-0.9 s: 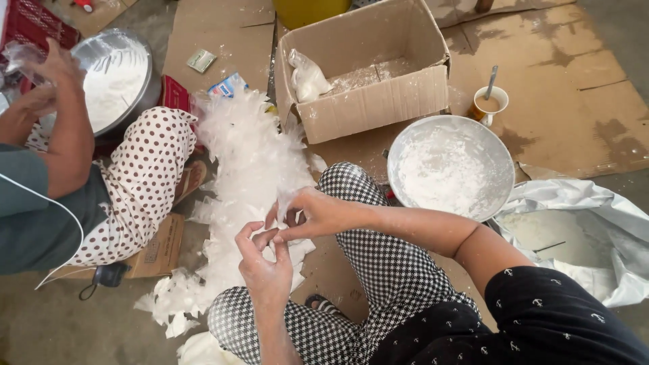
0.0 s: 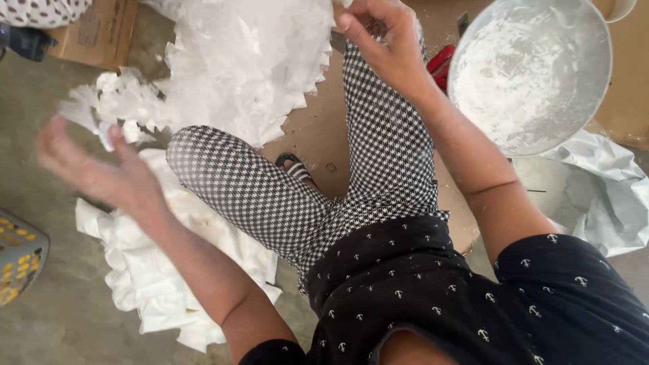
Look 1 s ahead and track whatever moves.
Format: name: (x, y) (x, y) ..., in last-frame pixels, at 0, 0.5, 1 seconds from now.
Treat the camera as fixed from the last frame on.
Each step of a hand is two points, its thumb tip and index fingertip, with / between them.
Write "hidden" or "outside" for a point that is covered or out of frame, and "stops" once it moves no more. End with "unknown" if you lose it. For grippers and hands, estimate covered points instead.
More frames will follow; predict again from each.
small clear plastic bag: hidden (261, 67) (266, 46)
left hand: (125, 121)/(74, 112) (276, 82)/(279, 80) (262, 61)/(263, 54)
right hand: (338, 23)/(341, 25) (322, 40)/(328, 41) (273, 65)/(261, 36)

